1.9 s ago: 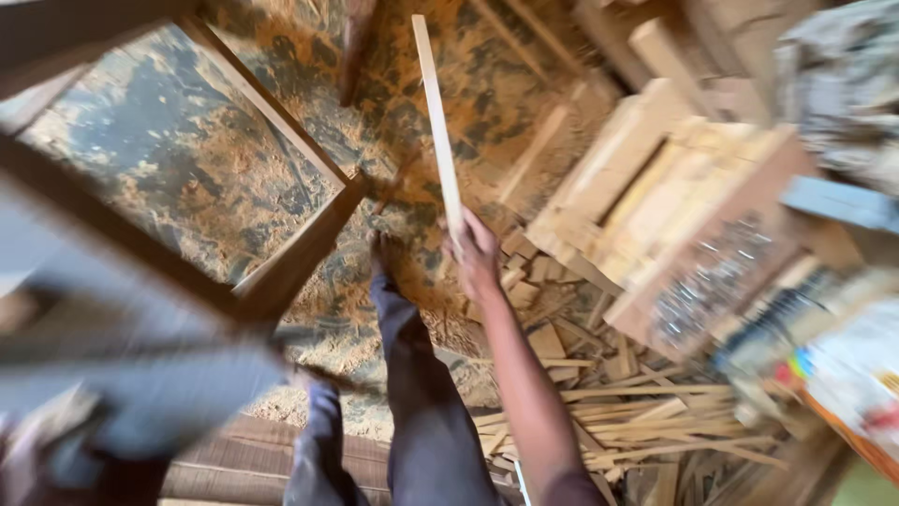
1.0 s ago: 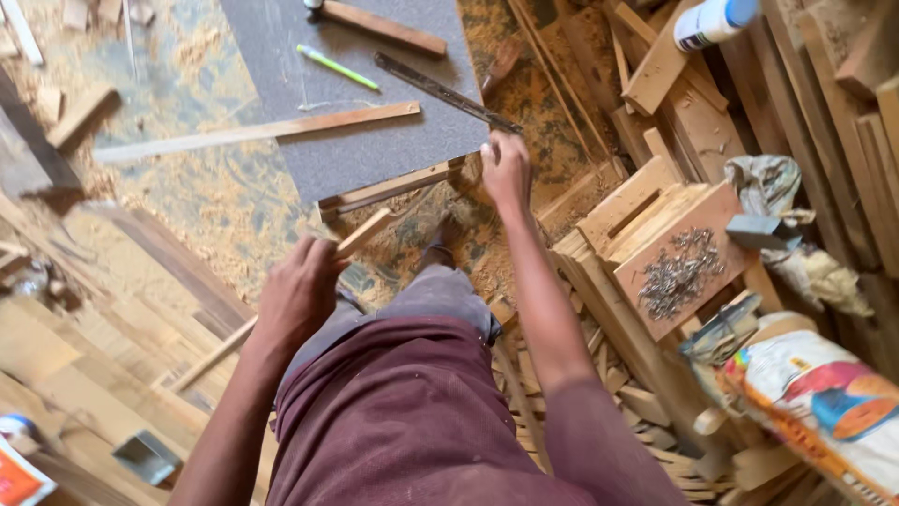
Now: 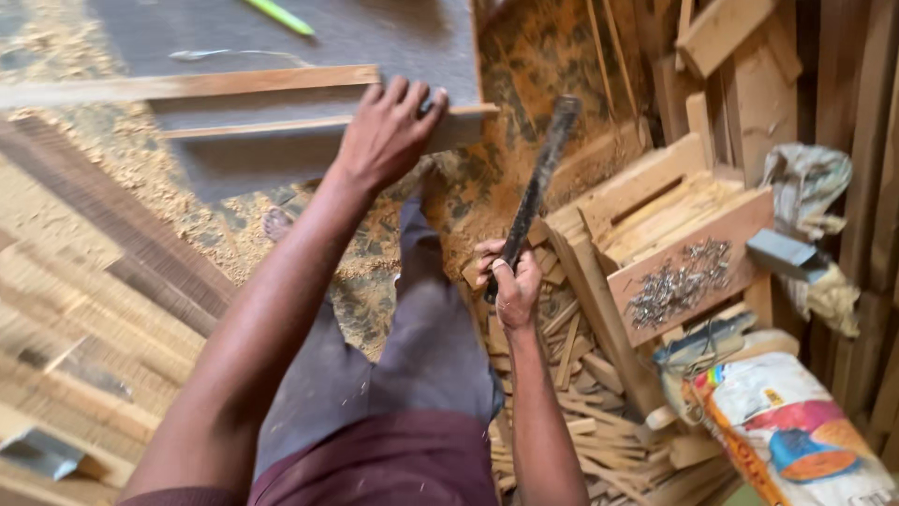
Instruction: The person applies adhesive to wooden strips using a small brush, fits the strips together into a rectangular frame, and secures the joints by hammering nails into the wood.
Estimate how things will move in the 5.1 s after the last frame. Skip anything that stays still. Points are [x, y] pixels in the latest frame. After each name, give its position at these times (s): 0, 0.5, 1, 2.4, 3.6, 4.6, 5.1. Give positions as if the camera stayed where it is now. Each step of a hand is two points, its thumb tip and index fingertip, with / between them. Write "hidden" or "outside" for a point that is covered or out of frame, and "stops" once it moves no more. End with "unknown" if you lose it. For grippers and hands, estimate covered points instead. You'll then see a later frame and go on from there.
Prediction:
short pale wooden strip: [330, 124] [373, 111] [393, 111] [391, 94] [193, 408] [323, 188] [341, 181]
dark hacksaw blade: [534, 194] [521, 116] [502, 124] [505, 139] [285, 121] [304, 113] [304, 113]
left hand: [422, 115]/[439, 90] [464, 118]/[471, 96] [457, 101]/[459, 101] [465, 85]/[465, 86] [43, 353]/[22, 357] [222, 212]/[210, 214] [212, 210]/[214, 220]
right hand: [497, 256]/[495, 242] [516, 191]/[521, 164] [502, 185]/[512, 158] [508, 212]/[509, 192] [339, 176]/[319, 137] [470, 153]/[491, 142] [474, 153]/[492, 143]

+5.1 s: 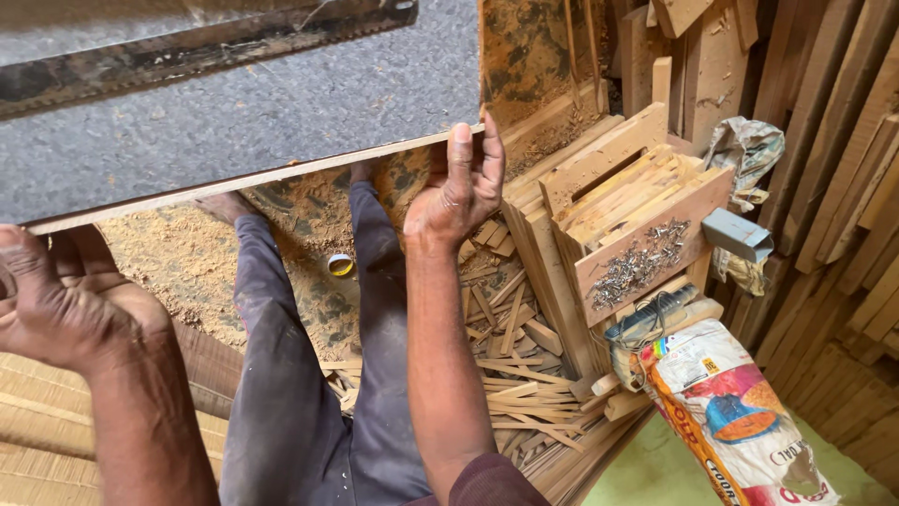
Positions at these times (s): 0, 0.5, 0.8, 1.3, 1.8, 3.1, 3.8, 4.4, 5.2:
short pale wooden strip: [257, 179] [237, 176] [241, 182] [251, 176] [225, 185] [252, 180] [253, 235] outside outside
left hand: [6, 234]/[16, 250] [6, 225]/outside [0, 228]/outside outside [16, 237]/outside outside [6, 307]/outside outside unknown
right hand: [463, 135]/[485, 120] [454, 131]/[481, 126] [450, 135]/[487, 127] [456, 124]/[494, 115] [452, 140]/[487, 127] [448, 135]/[480, 118] [472, 193]/[502, 161] [502, 375]/[523, 369] outside

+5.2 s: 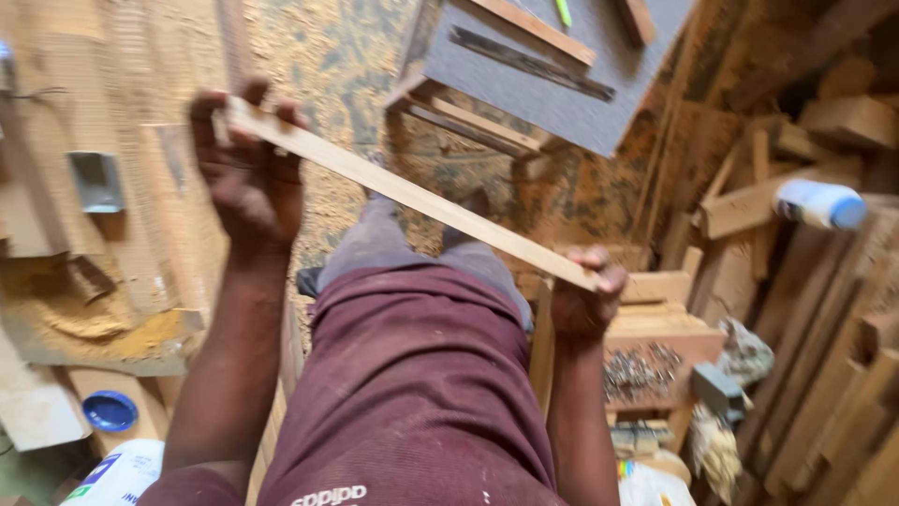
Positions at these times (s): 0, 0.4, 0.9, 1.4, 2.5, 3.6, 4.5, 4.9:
short pale wooden strip: [414, 197] [368, 176] [344, 174] [358, 148] [394, 147] [526, 104] [519, 88] [519, 88]
left hand: [234, 130]/[219, 100] [172, 119]/[146, 93] [147, 120]/[156, 108] [179, 93]/[176, 107] [223, 103]/[229, 89] [451, 71]/[429, 34] [420, 390]/[426, 380] [414, 408]/[416, 396]
right hand: [604, 289]/[605, 287] [583, 265]/[593, 262] [556, 247]/[581, 229] [557, 206]/[564, 199] [568, 205]/[577, 190] [607, 151]/[636, 140] [593, 297]/[590, 286] [593, 324]/[589, 311]

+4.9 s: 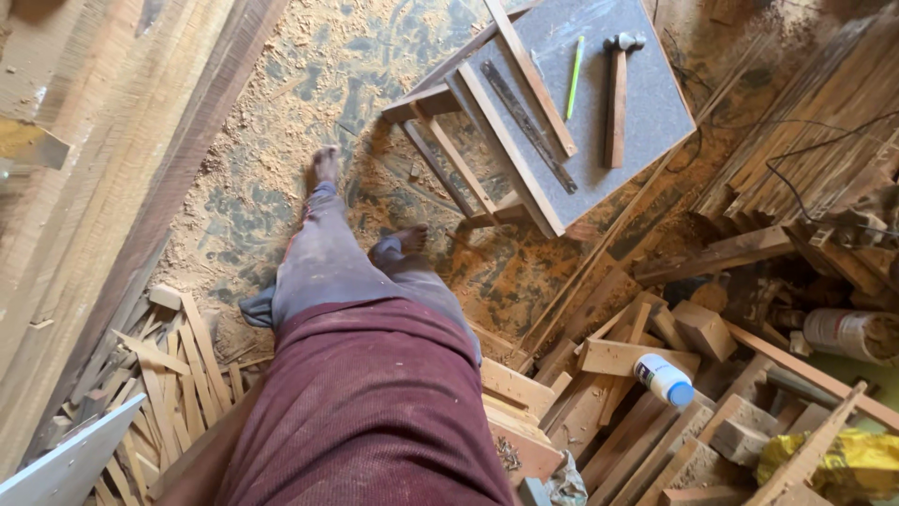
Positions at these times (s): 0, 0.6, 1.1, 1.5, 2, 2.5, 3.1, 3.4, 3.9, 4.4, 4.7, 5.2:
left hand: [251, 377]/[260, 368] [137, 376]/[150, 361] outside/[17, 374] outside outside/[10, 374] outside outside outside outside outside outside outside
right hand: [469, 373]/[471, 361] [403, 405]/[411, 390] [299, 413]/[305, 411] [287, 383]/[303, 382] [295, 308]/[308, 306] [99, 184]/[104, 177] outside outside outside outside outside outside

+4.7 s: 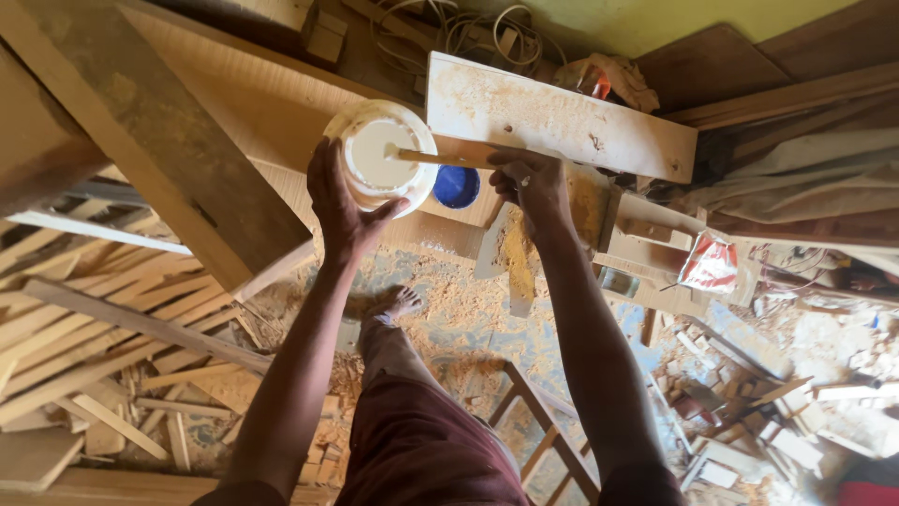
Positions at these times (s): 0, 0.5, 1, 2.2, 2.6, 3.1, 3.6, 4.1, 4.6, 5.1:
small wooden glue applicator stick: [442, 160] [471, 186] [515, 239] outside outside outside outside outside outside outside
left hand: [410, 204]/[333, 145] [402, 218]/[334, 160] [431, 288]/[417, 261] outside outside outside outside outside outside outside
right hand: [507, 164]/[492, 158] [532, 198]/[520, 192] [579, 263]/[573, 262] outside outside outside outside outside outside outside

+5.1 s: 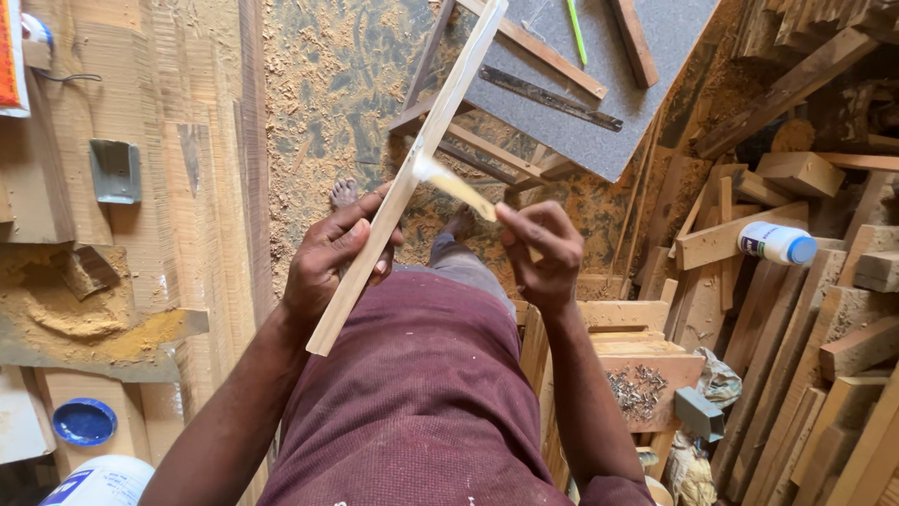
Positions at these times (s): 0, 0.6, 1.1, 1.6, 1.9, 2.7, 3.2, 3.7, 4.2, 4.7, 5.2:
short pale wooden strip: [409, 171] [402, 156] [405, 137] [405, 131] [390, 125] [404, 129] [408, 127] [378, 112] [365, 103] [404, 106] [385, 160]
small wooden glue applicator stick: [458, 188] [457, 164] [434, 182] [422, 231] [414, 283] [428, 236] [451, 224] [443, 203] [442, 192] [613, 4] outside
left hand: [360, 224]/[389, 188] [353, 195]/[389, 162] [367, 164]/[398, 129] [376, 144]/[399, 105] [370, 121]/[388, 79] [380, 124]/[408, 79] [381, 128]/[410, 84] [358, 121]/[365, 65] [346, 116]/[340, 56] [341, 200]/[375, 150] [325, 238]/[359, 191]
right hand: [507, 223]/[502, 207] [504, 211]/[499, 195] [487, 224]/[482, 209] [480, 263]/[469, 256] [477, 294]/[463, 291] [487, 262]/[470, 251] [512, 250]/[500, 242] [495, 257]/[494, 244] [489, 258]/[493, 243] [621, 109]/[620, 91] [594, 56]/[595, 26]

